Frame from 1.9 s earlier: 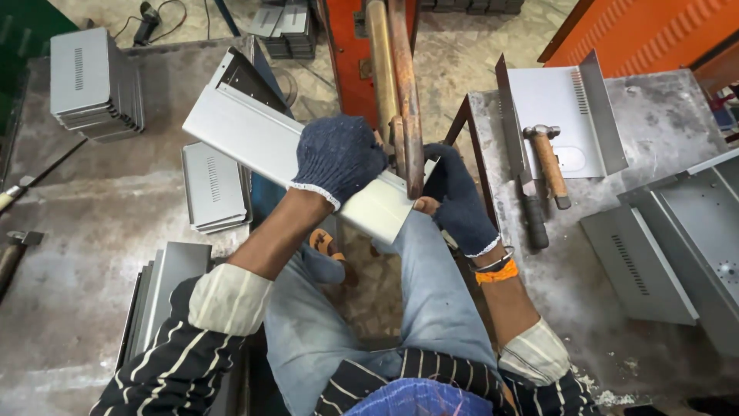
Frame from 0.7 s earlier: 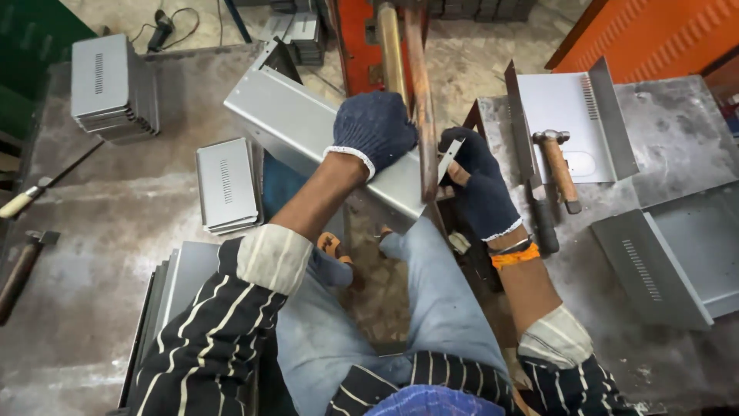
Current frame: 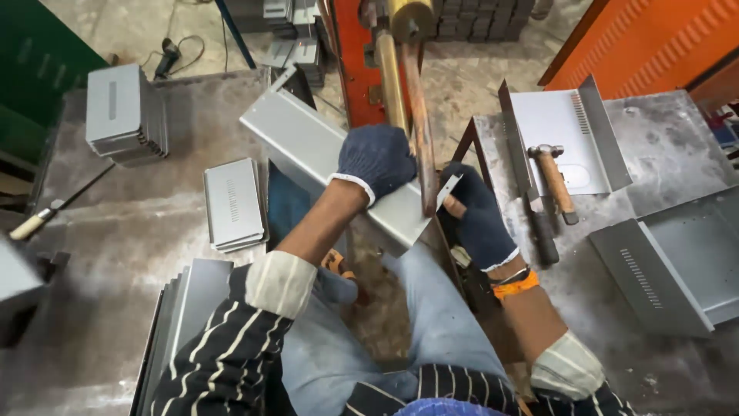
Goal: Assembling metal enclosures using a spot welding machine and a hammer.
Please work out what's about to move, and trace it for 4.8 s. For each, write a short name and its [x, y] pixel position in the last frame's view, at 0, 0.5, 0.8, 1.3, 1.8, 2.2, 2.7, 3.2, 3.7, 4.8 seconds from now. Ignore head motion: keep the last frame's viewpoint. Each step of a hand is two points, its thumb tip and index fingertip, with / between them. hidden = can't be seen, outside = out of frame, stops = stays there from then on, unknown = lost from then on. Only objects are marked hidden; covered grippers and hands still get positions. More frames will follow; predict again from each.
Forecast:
grey sheet metal enclosure: [341, 159] [337, 222] [379, 296] [615, 307] outside outside [664, 233] stops
grey sheet metal enclosure with keyhole slots: [196, 312] [196, 312] [196, 312] [196, 312] [196, 312] [196, 312] [196, 312] [188, 350] [161, 355] [553, 187]
left hand: [410, 155]/[397, 155] [403, 207]/[390, 206] [439, 250]/[424, 258] outside/[719, 343] [663, 290]/[660, 284] [624, 311]/[613, 308] [514, 263]/[506, 258] [233, 310]/[171, 291] [230, 332]/[185, 286] [488, 258]/[484, 251]
right hand: [442, 194]/[446, 170] [444, 256]/[458, 197] [501, 279]/[492, 226] outside/[712, 258] outside outside [524, 270]/[518, 266] [312, 307]/[296, 282] [259, 322]/[214, 283] [492, 246]/[484, 246]

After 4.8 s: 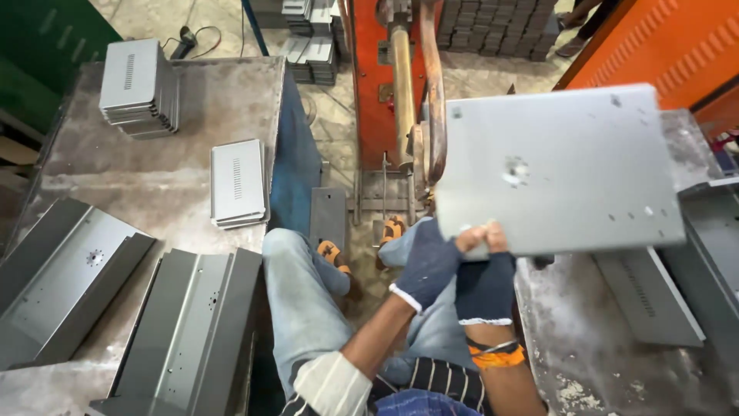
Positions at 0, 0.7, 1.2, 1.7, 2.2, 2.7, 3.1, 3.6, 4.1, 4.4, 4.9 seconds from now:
grey sheet metal enclosure with keyhole slots: [554, 171] [445, 138] [453, 131] [466, 144] [479, 153] [470, 155] [467, 156] [462, 156] [468, 152] [477, 133] [488, 109]
small vented metal end plate: [238, 179] [238, 179] [246, 170] [278, 213] [333, 207] [355, 181] [375, 208] [368, 194] [369, 187] [375, 171] [387, 154]
left hand: [485, 235]/[481, 231] [311, 181]/[281, 161] [281, 178]/[270, 184] [300, 208]/[321, 204] [358, 221]/[381, 215] [369, 204]/[391, 227] [365, 217]/[387, 244] [358, 202]/[388, 216] [388, 225]/[382, 202] [420, 231]/[386, 188] [430, 217]/[383, 164]
right hand: [490, 229]/[482, 230] [446, 211]/[444, 201] [449, 212]/[444, 205] [451, 213]/[447, 205] [448, 216]/[447, 205] [447, 214]/[443, 207] [451, 212]/[446, 204] [451, 209]/[446, 201] [451, 210]/[446, 200] [456, 193]/[450, 185] [461, 169]/[454, 167]

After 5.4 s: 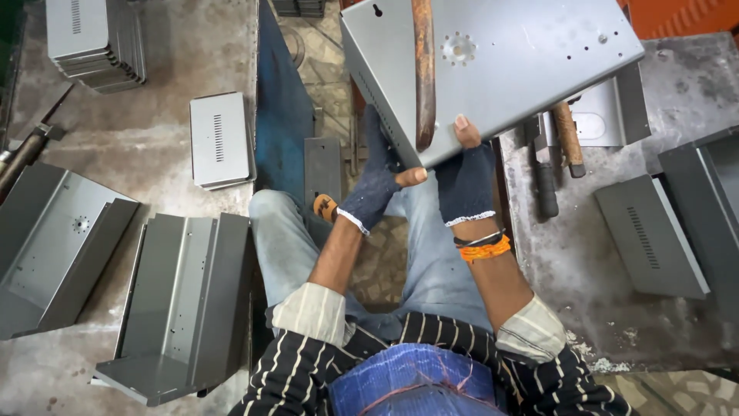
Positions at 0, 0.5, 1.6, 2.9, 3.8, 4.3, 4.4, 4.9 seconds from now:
grey sheet metal enclosure with keyhole slots: [487, 64] [491, 60] [489, 90] [483, 62] [431, 87] [439, 90] [433, 89] [432, 91]
small vented metal end plate: [375, 98] [377, 98] [398, 173] [467, 177] [441, 198] [453, 193] stops
wooden-handled ball-peen hammer: [568, 136] [568, 136] [568, 136] [568, 136] [568, 136] [582, 125] [596, 114] [463, 253]
left hand: [424, 176]/[370, 108] [422, 174]/[371, 105] [356, 144]/[332, 109] [374, 149]/[381, 123] [363, 153]/[364, 143] [373, 148]/[361, 132] [369, 147]/[357, 130] [370, 144]/[355, 130]
right hand: [462, 125]/[450, 117] [462, 125]/[449, 119] [490, 164]/[484, 145] [548, 122]/[547, 83] [526, 101]/[515, 107] [575, 151]/[575, 153] [572, 161]/[571, 163] [459, 254]/[465, 239]

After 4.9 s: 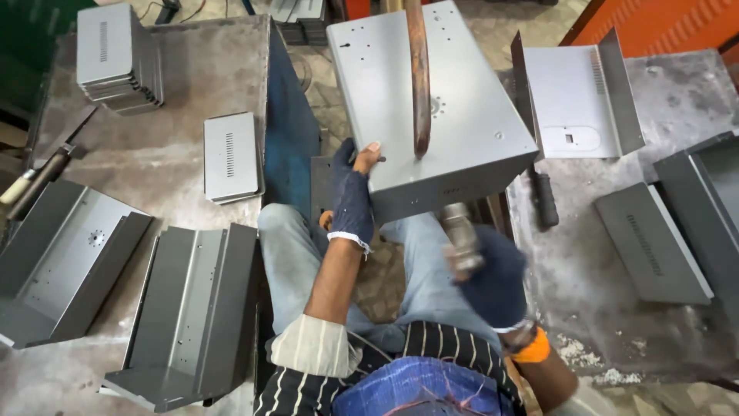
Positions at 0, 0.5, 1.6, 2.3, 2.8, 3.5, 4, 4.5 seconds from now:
grey sheet metal enclosure with keyhole slots: [430, 98] [436, 94] [413, 94] [409, 95] [422, 88] [455, 81] [479, 74] [472, 70]
small vented metal end plate: [453, 191] [462, 182] [458, 170] [441, 175] [446, 179] [460, 189] [487, 170] [472, 172]
wooden-handled ball-peen hammer: [462, 240] [384, 245] [382, 202] [433, 226] [548, 126] [546, 118] stops
left hand: [374, 147]/[359, 137] [379, 145]/[372, 140] [371, 143]/[345, 136] [369, 143]/[343, 132] [365, 141]/[347, 128] [411, 195]/[366, 121] [433, 168]/[397, 110] [418, 169]/[370, 121]
right hand: [460, 249]/[464, 235] [400, 245]/[396, 222] [391, 214]/[404, 188] [441, 235]/[454, 219] [540, 152]/[556, 133] [519, 114]/[512, 105] [554, 100]/[540, 97] [540, 95]/[521, 93]

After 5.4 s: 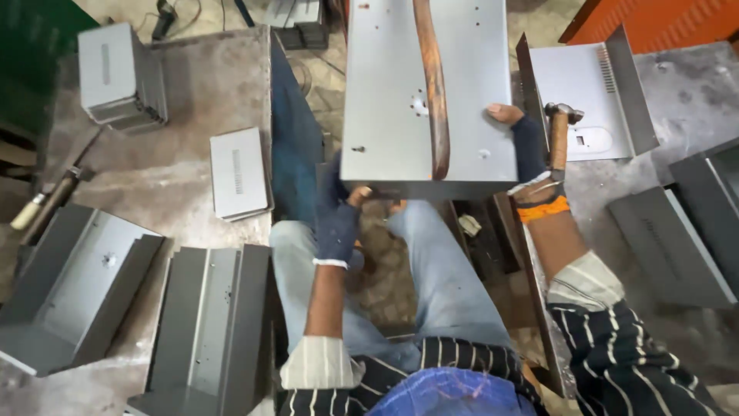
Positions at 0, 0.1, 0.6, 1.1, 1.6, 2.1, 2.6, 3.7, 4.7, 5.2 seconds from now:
grey sheet metal enclosure with keyhole slots: [427, 87] [416, 84] [388, 86] [417, 88] [449, 182] [506, 130] [525, 128] [530, 120] [527, 125] [449, 233]
small vented metal end plate: [427, 190] [408, 185] [386, 190] [412, 189] [402, 190] [402, 167] [410, 183] [413, 180] [418, 181] [424, 241]
left hand: [369, 188]/[343, 154] [358, 183]/[337, 156] [331, 186]/[310, 161] [356, 180]/[331, 150] [388, 147]/[357, 129] [416, 159]/[394, 110] [419, 190]/[398, 135] [418, 184]/[402, 135] [349, 141]/[410, 131] [343, 212]/[354, 215]
right hand: [498, 111]/[484, 109] [488, 111]/[479, 108] [452, 112]/[433, 107] [483, 121]/[470, 118] [484, 127]/[505, 100] [443, 112]/[464, 122] [438, 125]/[463, 136] [450, 136]/[464, 137] [450, 128]/[470, 134] [495, 184]/[514, 217]

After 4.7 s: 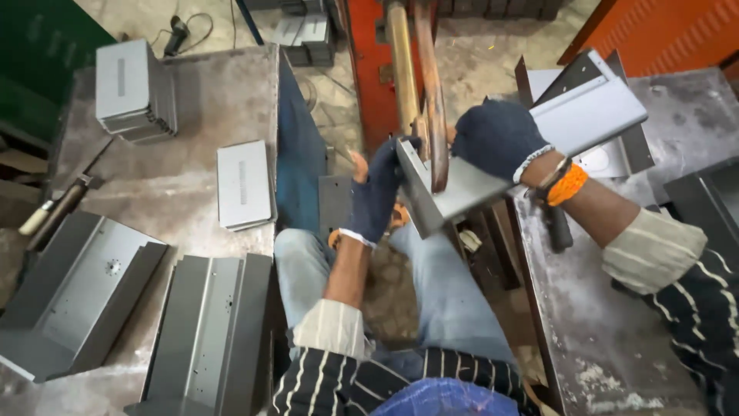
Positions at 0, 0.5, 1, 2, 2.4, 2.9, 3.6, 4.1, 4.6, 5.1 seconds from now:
grey sheet metal enclosure with keyhole slots: [525, 139] [447, 242] [357, 222] [330, 147] [330, 153] [341, 133] [344, 145] [338, 193] [463, 290] outside
small vented metal end plate: [418, 191] [423, 250] [448, 239] [442, 172] [443, 172] [452, 153] [451, 176] [453, 202] [604, 288] hidden
left hand: [353, 150]/[412, 142] [344, 220]/[353, 222] [391, 182]/[370, 208] [393, 136]/[376, 138] [395, 140]/[381, 140] [407, 116]/[391, 117] [410, 126]/[396, 127] [404, 164]/[390, 167] [563, 257]/[521, 275] [697, 356]/outside
right hand: [451, 140]/[470, 146] [494, 195]/[512, 228] [507, 206]/[492, 175] [427, 193]/[443, 142] [433, 197]/[441, 150] [453, 154]/[452, 127] [450, 170]/[451, 148] [454, 218]/[459, 159] [595, 204]/[572, 237] outside

